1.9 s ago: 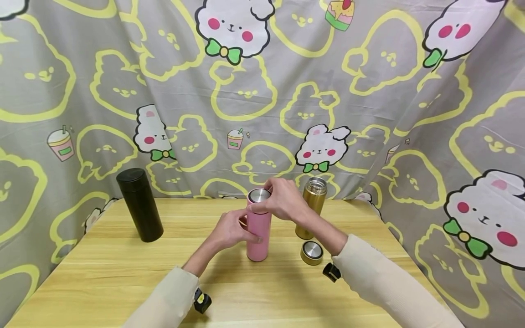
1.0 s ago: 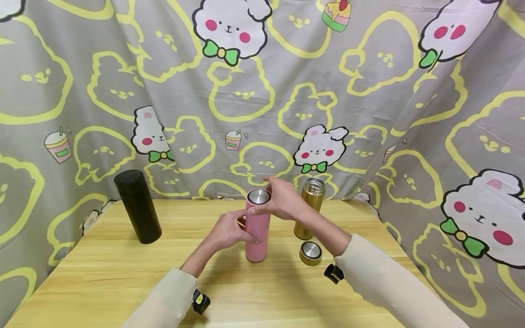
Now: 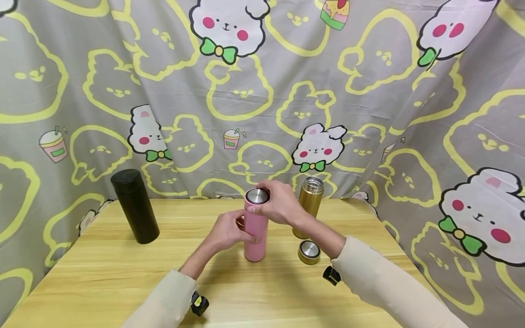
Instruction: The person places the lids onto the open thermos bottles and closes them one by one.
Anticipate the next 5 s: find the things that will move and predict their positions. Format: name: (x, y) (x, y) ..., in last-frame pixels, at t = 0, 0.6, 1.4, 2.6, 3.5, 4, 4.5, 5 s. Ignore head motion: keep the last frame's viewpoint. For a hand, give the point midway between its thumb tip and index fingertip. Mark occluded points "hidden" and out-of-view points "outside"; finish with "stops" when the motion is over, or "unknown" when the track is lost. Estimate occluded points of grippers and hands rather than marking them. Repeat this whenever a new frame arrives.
pink thermos bottle: (255, 236) (256, 236) (256, 236) (193, 204) (181, 205) stops
pink thermos lid with steel top: (257, 200) (257, 200) (258, 200) (188, 171) (174, 174) stops
left hand: (257, 232) (257, 232) (257, 231) (192, 200) (178, 202) (179, 212) (187, 232) (220, 225)
right hand: (252, 199) (253, 200) (254, 200) (276, 216) (279, 220) (281, 222) (288, 225) (294, 229)

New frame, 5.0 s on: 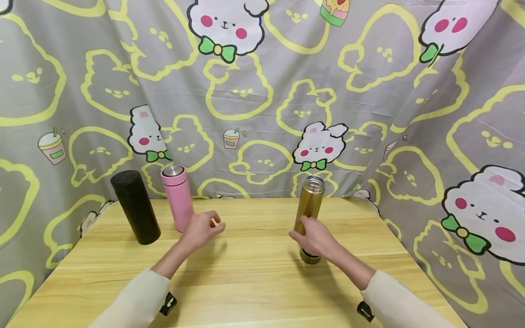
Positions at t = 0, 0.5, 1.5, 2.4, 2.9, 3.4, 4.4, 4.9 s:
gold thermos bottle: (308, 206) (308, 206) (308, 206) (308, 206) (308, 206) (310, 208) (290, 214) (264, 221)
gold thermos lid with steel top: (309, 254) (309, 254) (308, 251) (318, 238) (321, 240) (320, 241) (318, 241) (314, 241)
left hand: (221, 226) (240, 229) (242, 233) (275, 214) (304, 194) (311, 201) (293, 209) (268, 219)
right hand: (295, 229) (304, 243) (308, 253) (318, 242) (320, 244) (321, 244) (319, 243) (314, 244)

